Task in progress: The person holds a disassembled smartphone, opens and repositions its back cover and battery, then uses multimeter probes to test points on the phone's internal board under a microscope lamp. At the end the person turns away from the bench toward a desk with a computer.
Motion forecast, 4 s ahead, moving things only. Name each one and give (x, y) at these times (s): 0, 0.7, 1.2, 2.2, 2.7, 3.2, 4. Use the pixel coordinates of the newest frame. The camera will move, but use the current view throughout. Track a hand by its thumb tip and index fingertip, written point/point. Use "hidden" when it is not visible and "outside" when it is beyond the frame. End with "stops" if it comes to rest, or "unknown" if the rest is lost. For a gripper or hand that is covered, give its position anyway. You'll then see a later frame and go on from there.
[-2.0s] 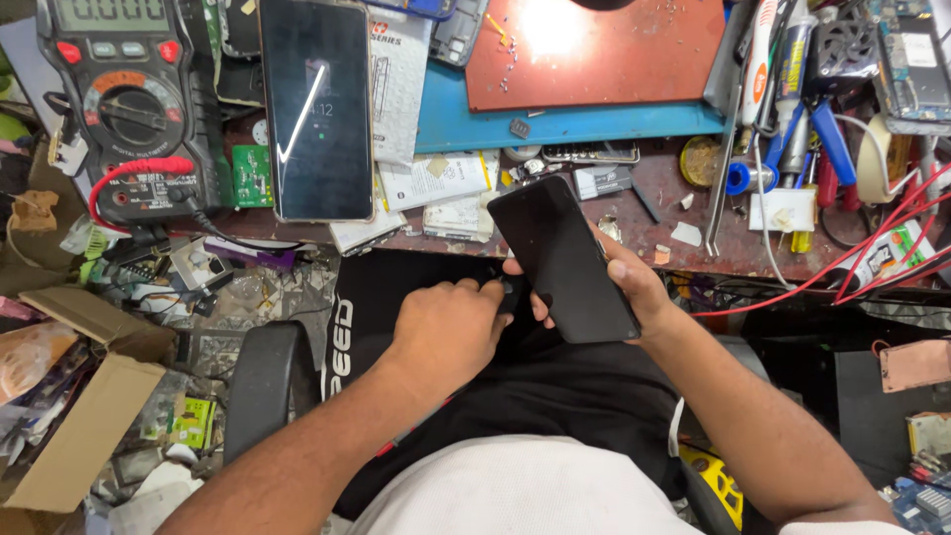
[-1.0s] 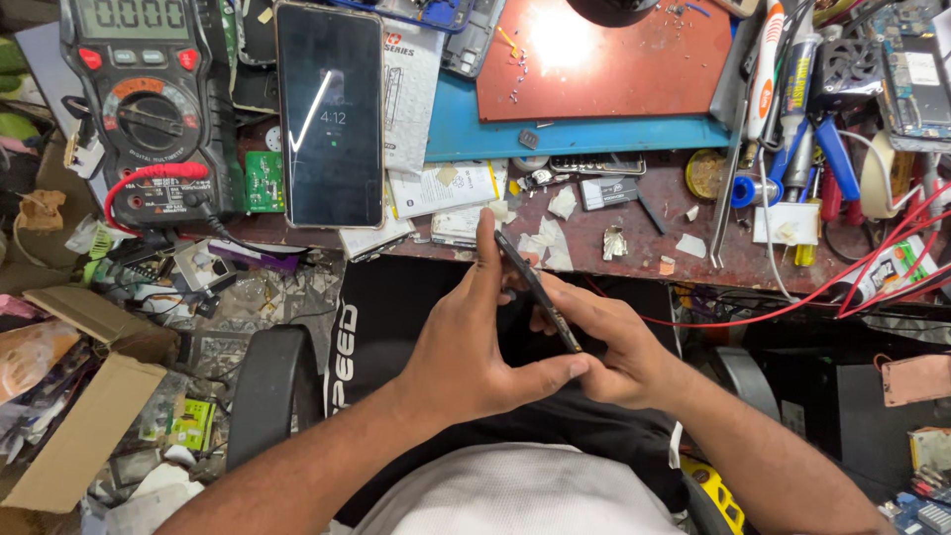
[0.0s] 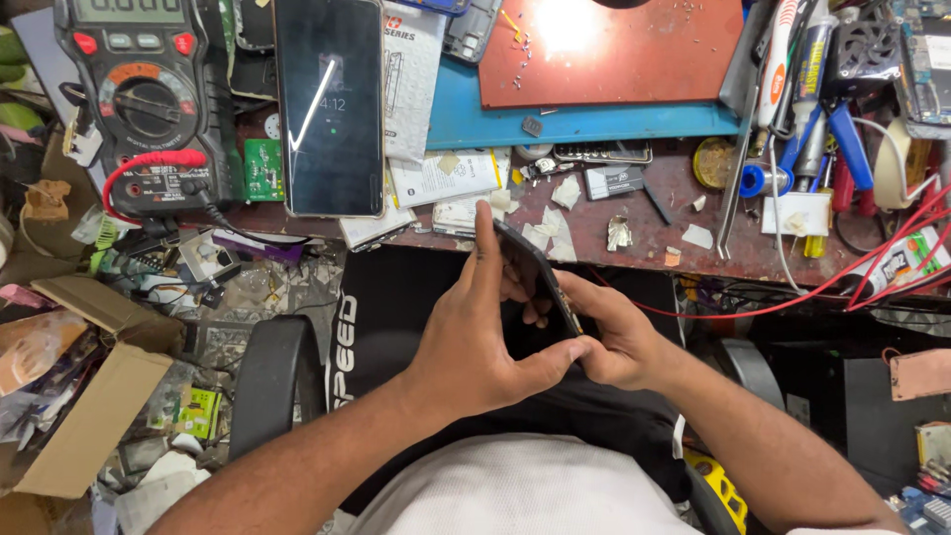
black smartphone with exposed battery and board: (538, 282) (533, 282) (543, 309) (553, 323) (547, 328) (543, 338) (549, 343)
left hand: (574, 352)/(469, 205) (575, 346)/(474, 210) (564, 384)/(505, 225) (561, 399)/(514, 242) (562, 399)/(510, 248) (564, 407)/(509, 257) (568, 410)/(520, 267)
right hand: (569, 347)/(542, 272) (569, 350)/(545, 282) (547, 381)/(548, 334) (553, 404)/(557, 352) (558, 398)/(550, 362) (557, 406)/(547, 370) (565, 421)/(551, 376)

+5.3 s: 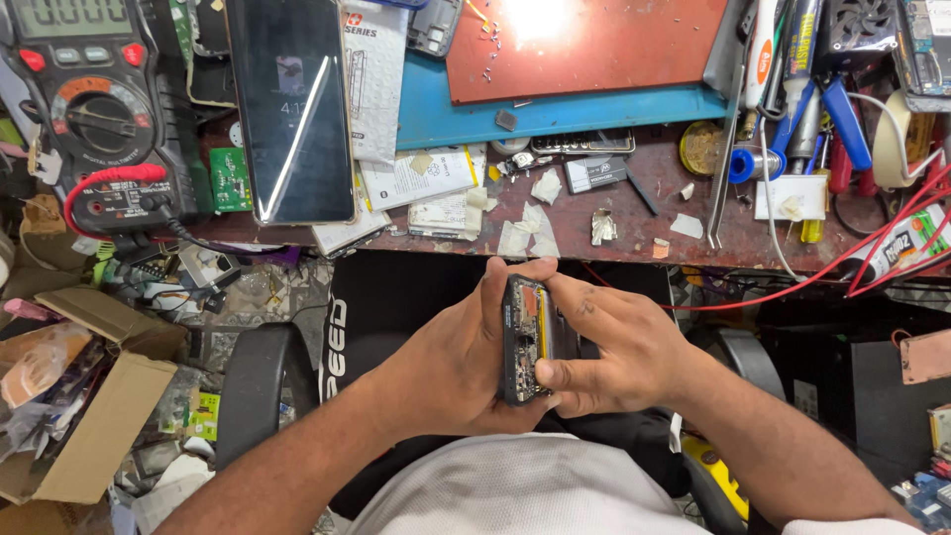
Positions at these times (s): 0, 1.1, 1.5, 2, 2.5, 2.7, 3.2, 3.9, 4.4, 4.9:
black smartphone with exposed battery and board: (530, 339) (535, 347) (536, 340) (514, 299) (547, 307) (554, 300) (530, 319) (558, 351) (557, 344) (557, 333)
left hand: (553, 400)/(485, 260) (556, 407)/(494, 272) (556, 406)/(499, 260) (548, 359)/(453, 221) (562, 356)/(460, 201) (558, 345)/(478, 203) (544, 345)/(554, 284) (538, 395)/(584, 339) (535, 389)/(581, 302) (537, 382)/(573, 324)
right hand: (551, 416)/(530, 374) (555, 418)/(537, 377) (548, 409)/(535, 365) (554, 378)/(534, 303) (587, 343)/(564, 259) (591, 333)/(584, 228) (553, 406)/(612, 281) (623, 346)/(714, 341) (629, 304)/(619, 336) (600, 310)/(602, 306)

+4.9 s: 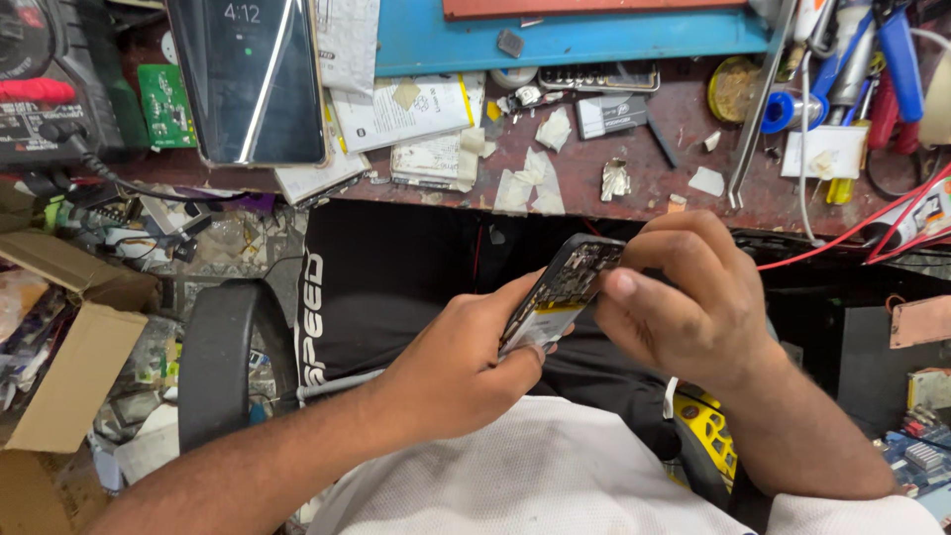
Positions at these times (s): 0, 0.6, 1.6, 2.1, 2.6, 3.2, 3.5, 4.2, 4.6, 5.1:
black smartphone with exposed battery and board: (557, 297) (541, 314) (547, 295) (547, 295) (549, 285) (539, 318) (540, 319) (536, 306) (575, 281) (539, 308)
left hand: (533, 349)/(573, 286) (532, 347)/(568, 291) (522, 343)/(560, 243) (522, 341)/(556, 252) (524, 338)/(550, 268) (534, 351)/(565, 278) (534, 350)/(565, 280) (530, 338)/(558, 263) (557, 361)/(521, 186) (560, 344)/(564, 238)
right hand: (604, 272)/(615, 271) (628, 254)/(675, 214) (586, 282)/(566, 257) (582, 282)/(564, 256) (602, 264)/(604, 240) (644, 266)/(691, 206) (645, 274)/(685, 216) (632, 270)/(697, 214) (626, 257)/(661, 155) (637, 280)/(696, 182)

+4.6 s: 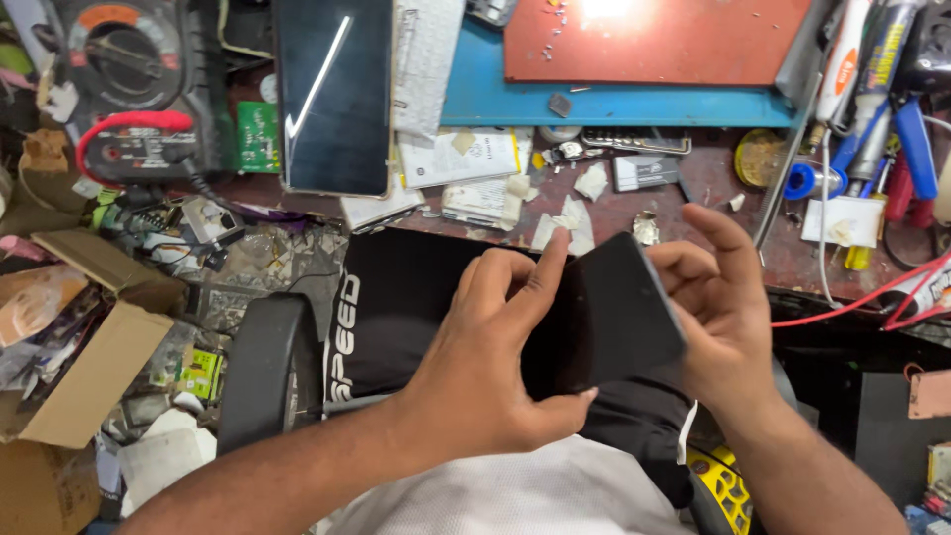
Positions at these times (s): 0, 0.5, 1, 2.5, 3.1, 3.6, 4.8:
black smartphone with exposed battery and board: (602, 320) (567, 343) (575, 358) (582, 347) (552, 346) stops
left hand: (581, 395)/(561, 228) (587, 378)/(593, 278) (583, 451)/(607, 307) (584, 437)/(597, 298) (562, 401)/(593, 301) (530, 399)/(594, 337) (539, 386)/(586, 326)
right hand: (651, 302)/(688, 210) (661, 324)/(721, 237) (609, 342)/(678, 248) (604, 332)/(619, 254) (615, 324)/(655, 239) (621, 317)/(639, 233) (595, 306)/(592, 298)

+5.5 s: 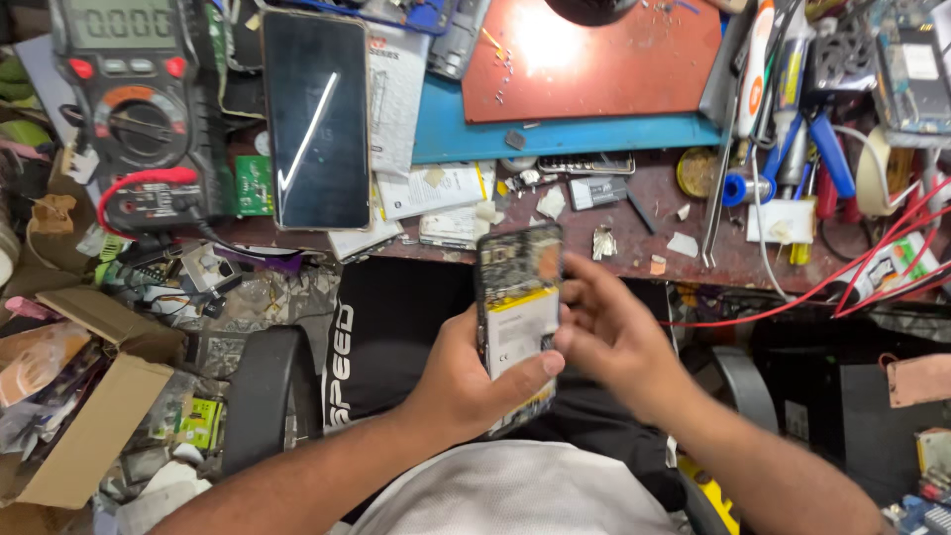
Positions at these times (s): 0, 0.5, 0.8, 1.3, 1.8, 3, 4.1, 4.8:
black smartphone with exposed battery and board: (520, 324) (601, 185) (614, 115) (601, 118) (600, 126) (600, 126) (597, 94) (577, 104)
grey multimeter probe with black lead: hidden hidden hidden hidden (506, 363) (180, 194) (463, 27) (473, 38)
grey multimeter probe with red lead: hidden hidden hidden hidden (534, 325) (774, 251) (694, 119) (684, 94)
left hand: (549, 366)/(552, 312) (555, 378)/(538, 313) (435, 414)/(441, 395) (458, 407)/(462, 399) (538, 332)/(530, 308) (49, 145)/(204, 108) (515, 55)/(483, 20) (519, 59)/(496, 36)
right hand: (558, 337)/(561, 261) (621, 267)/(658, 156) (643, 181)/(658, 75) (611, 197)/(658, 91) (517, 390)/(502, 366) (722, 193)/(695, 164) (632, 97)/(652, 59) (605, 97)/(626, 88)

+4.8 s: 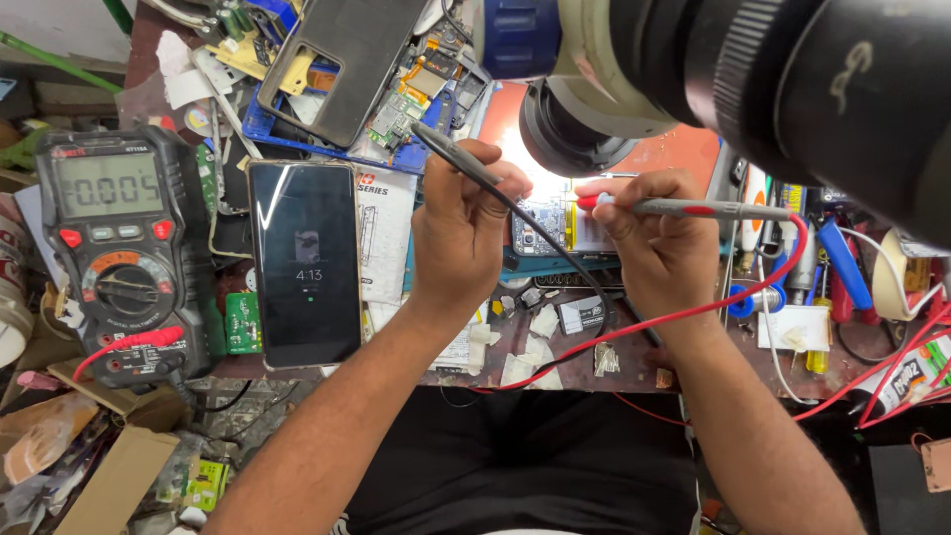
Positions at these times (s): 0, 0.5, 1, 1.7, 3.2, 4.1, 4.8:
grey multimeter probe with black lead: (464, 160) (511, 183) (539, 181) (546, 181) (534, 169) (539, 166) (538, 182)
grey multimeter probe with red lead: (684, 208) (692, 206) (662, 198) (633, 190) (629, 176) (628, 178) (621, 187)
left hand: (512, 180)/(488, 156) (543, 194)/(524, 172) (560, 197)/(538, 187) (548, 206)/(541, 189) (563, 199)/(542, 188) (565, 204)/(543, 184) (555, 200)/(547, 187)
right hand: (601, 206)/(623, 200) (601, 205)/(626, 192) (586, 203)/(598, 188) (559, 203)/(580, 187) (555, 186)/(566, 175) (556, 185)/(568, 178) (549, 192)/(562, 181)

